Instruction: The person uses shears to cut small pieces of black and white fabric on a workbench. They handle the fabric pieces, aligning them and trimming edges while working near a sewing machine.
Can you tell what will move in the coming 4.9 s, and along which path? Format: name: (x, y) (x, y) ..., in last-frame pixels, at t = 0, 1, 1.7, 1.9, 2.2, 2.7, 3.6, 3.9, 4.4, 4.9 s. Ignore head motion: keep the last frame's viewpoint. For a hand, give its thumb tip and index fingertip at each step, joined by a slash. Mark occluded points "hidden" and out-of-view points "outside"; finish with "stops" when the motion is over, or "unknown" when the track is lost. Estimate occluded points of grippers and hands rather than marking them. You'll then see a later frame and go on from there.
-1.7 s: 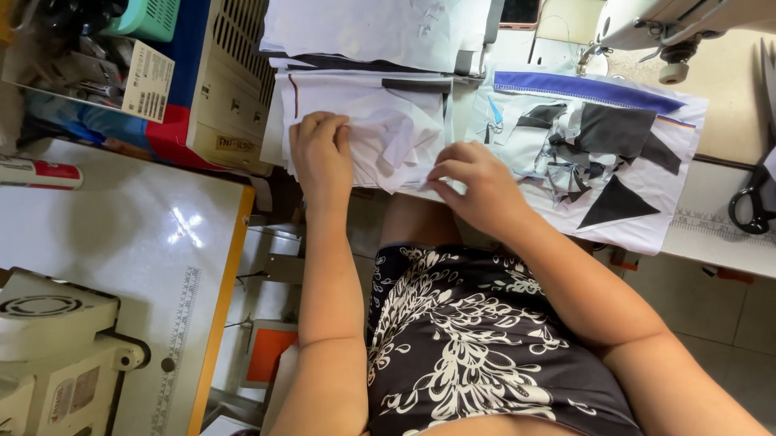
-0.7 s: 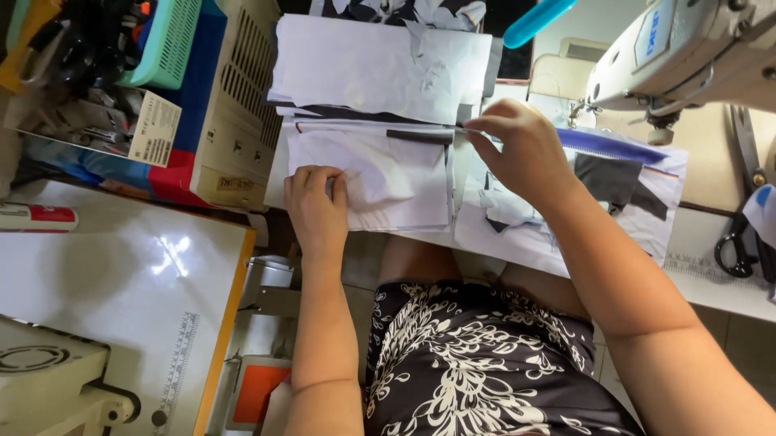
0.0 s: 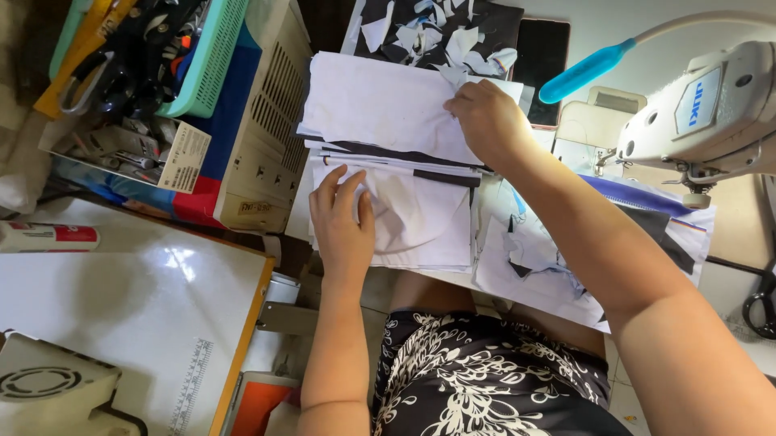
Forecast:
white fabric piece: hidden hidden hidden hidden outside (545, 229) (535, 195) (534, 195) (540, 198) (540, 198)
small white scrap with striped edge: hidden (501, 55) (501, 55) (501, 55) (501, 55) (501, 55) (501, 55) (501, 55) (501, 55) (503, 1)
left hand: (363, 195)/(365, 174) (504, 213)/(519, 199) (459, 57)/(462, 49) (454, 32)/(445, 37) outside (550, 215)/(561, 212) (510, 182)/(522, 180) (508, 189)/(519, 191) (478, 78)/(486, 72) (500, 7)/(496, 8)
right hand: (468, 112)/(446, 104) (553, 208)/(552, 208) (558, 242)/(549, 233) (560, 243)/(548, 232) (590, 235)/(579, 226) (556, 234)/(564, 193) (562, 206)/(564, 199) (553, 210)/(550, 201) (550, 220)/(546, 205) (597, 224)/(591, 213)

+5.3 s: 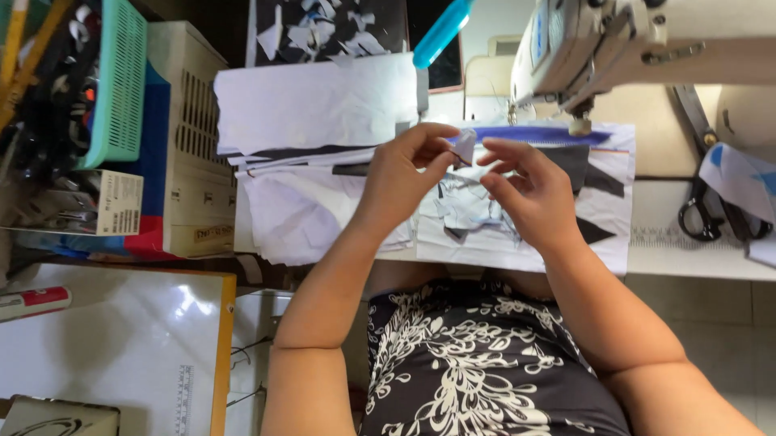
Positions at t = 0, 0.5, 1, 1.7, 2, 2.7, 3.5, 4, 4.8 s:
black-handled tailor's shears: (707, 153) (707, 153) (707, 153) (707, 153) (707, 153) (707, 153) (629, 298) (533, 259) (531, 255)
small white scrap with striped edge: (462, 147) (489, 194) (485, 218) (495, 211) (497, 198) (481, 191) (464, 185) (465, 193) (485, 202)
pale lavender cloth with blue patch: (741, 179) (741, 179) (741, 179) (771, 206) (760, 190) outside outside stops
left hand: (451, 158)/(456, 130) (474, 200)/(477, 193) (472, 215)/(474, 216) (478, 198)/(477, 195) (486, 200)/(483, 182) (475, 194)/(479, 190) (466, 188)/(469, 182) (478, 197)/(472, 196) (496, 208)/(489, 210)
right hand: (480, 174)/(486, 148) (492, 201)/(497, 177) (491, 215)/(491, 200) (715, 187)/(738, 170) outside (768, 204)/outside (668, 378)/(625, 331) (533, 334)/(557, 292) (525, 323)/(544, 289)

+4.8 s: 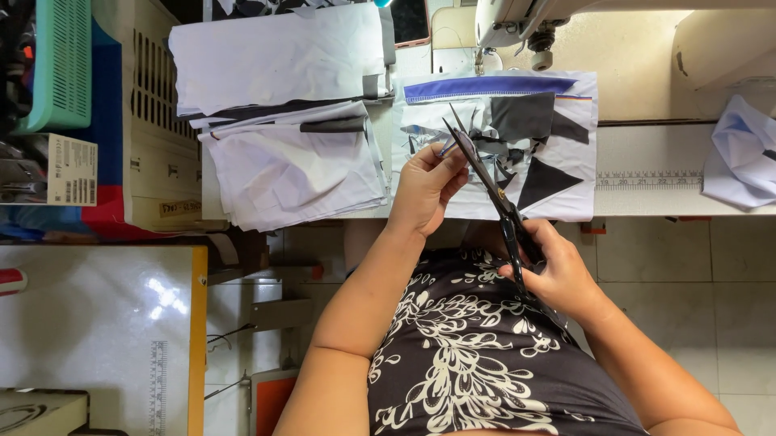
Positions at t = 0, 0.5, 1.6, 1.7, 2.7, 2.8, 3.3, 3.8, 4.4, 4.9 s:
black-handled tailor's shears: (501, 197) (504, 204) (660, 139) (661, 137) (573, 212) (614, 179) (658, 84) (656, 77) stops
small white scrap with striped edge: (453, 144) (452, 143) (468, 151) (470, 153) (471, 154) (471, 154) (484, 151) (495, 149) (491, 160) (496, 164)
left hand: (465, 153)/(459, 156) (465, 149)/(460, 152) (466, 153)/(463, 143) (466, 155)/(465, 148) (470, 154)/(473, 155) (469, 154)/(465, 161) (479, 147)/(478, 157) (483, 145)/(485, 143) (478, 161)/(491, 153) (489, 169)/(488, 160)
right hand: (498, 268)/(515, 235) (505, 267)/(518, 241) (639, 206)/(667, 192) (649, 208)/(667, 191) (583, 260)/(582, 243) (603, 239)/(625, 219) (637, 142)/(682, 121) (509, 159)/(510, 138) (508, 155)/(507, 156) (519, 160)/(524, 155)

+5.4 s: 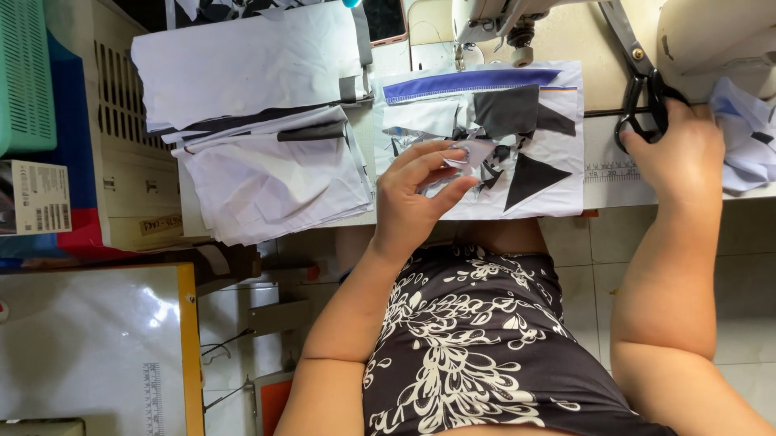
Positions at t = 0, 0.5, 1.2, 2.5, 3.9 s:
black-handled tailor's shears: (640, 65) (606, 225) (529, 236) (527, 247) (647, 83)
small white scrap with striped edge: (473, 154) (442, 154) (464, 139) (457, 143) (462, 174)
left hand: (464, 177)/(462, 157) (430, 158)/(448, 150) (450, 162)/(460, 136) (428, 163)/(455, 127) (460, 181)/(473, 146)
right hand: (631, 130)/(665, 103) (649, 283)/(630, 251) (564, 298)/(554, 281) (553, 301)/(549, 290) (488, 163)/(480, 170)

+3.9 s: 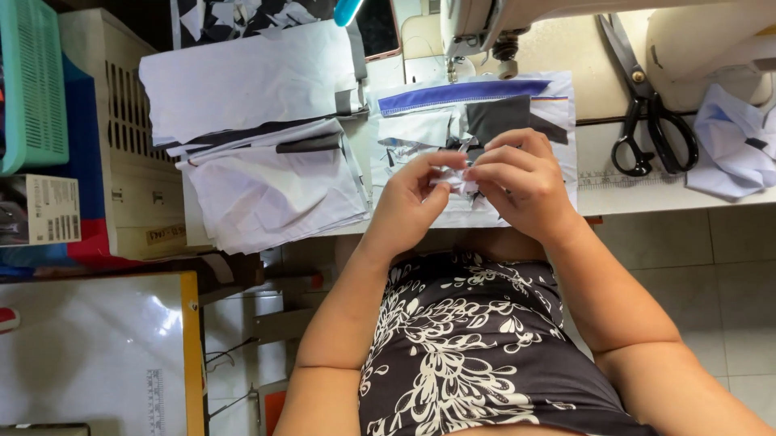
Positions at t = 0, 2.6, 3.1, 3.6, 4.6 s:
small white scrap with striped edge: (453, 179) (410, 165) stops
left hand: (451, 186)/(462, 152) (266, 20)/(270, 7) outside outside unknown

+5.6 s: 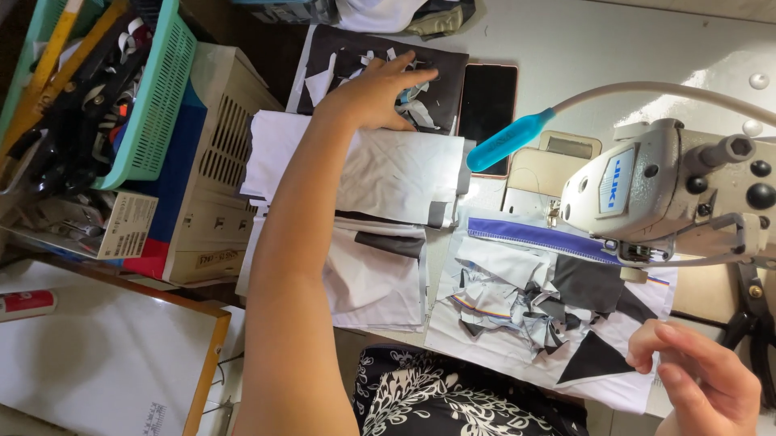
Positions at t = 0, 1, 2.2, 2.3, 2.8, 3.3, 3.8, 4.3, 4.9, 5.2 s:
bunch of black and white fabric scraps: (398, 91) (368, 90) (594, 321) (598, 328) (595, 329) (594, 331) (588, 340) stops
small off-white fabric scrap: hidden hidden hidden hidden (363, 95) (363, 95) (363, 95) (363, 87) (362, 79) (329, 52)
left hand: (407, 129)/(431, 73) (405, 80)/(406, 58) (572, 328)/(574, 319) (584, 342)/(581, 333) (577, 362)/(573, 349) (579, 383)/(590, 361) (343, 80)/(357, 57) (344, 78)/(395, 54) (348, 48)/(361, 44) (321, 22)/(320, 19)
right hand: (669, 368)/(664, 327) outside/(691, 405) (627, 340)/(638, 332) (639, 337)/(646, 333) (634, 340)/(642, 334) (626, 325)/(631, 317) (679, 347)/(674, 332) (679, 348)/(673, 333) (679, 349)/(673, 334) (683, 353)/(675, 336)

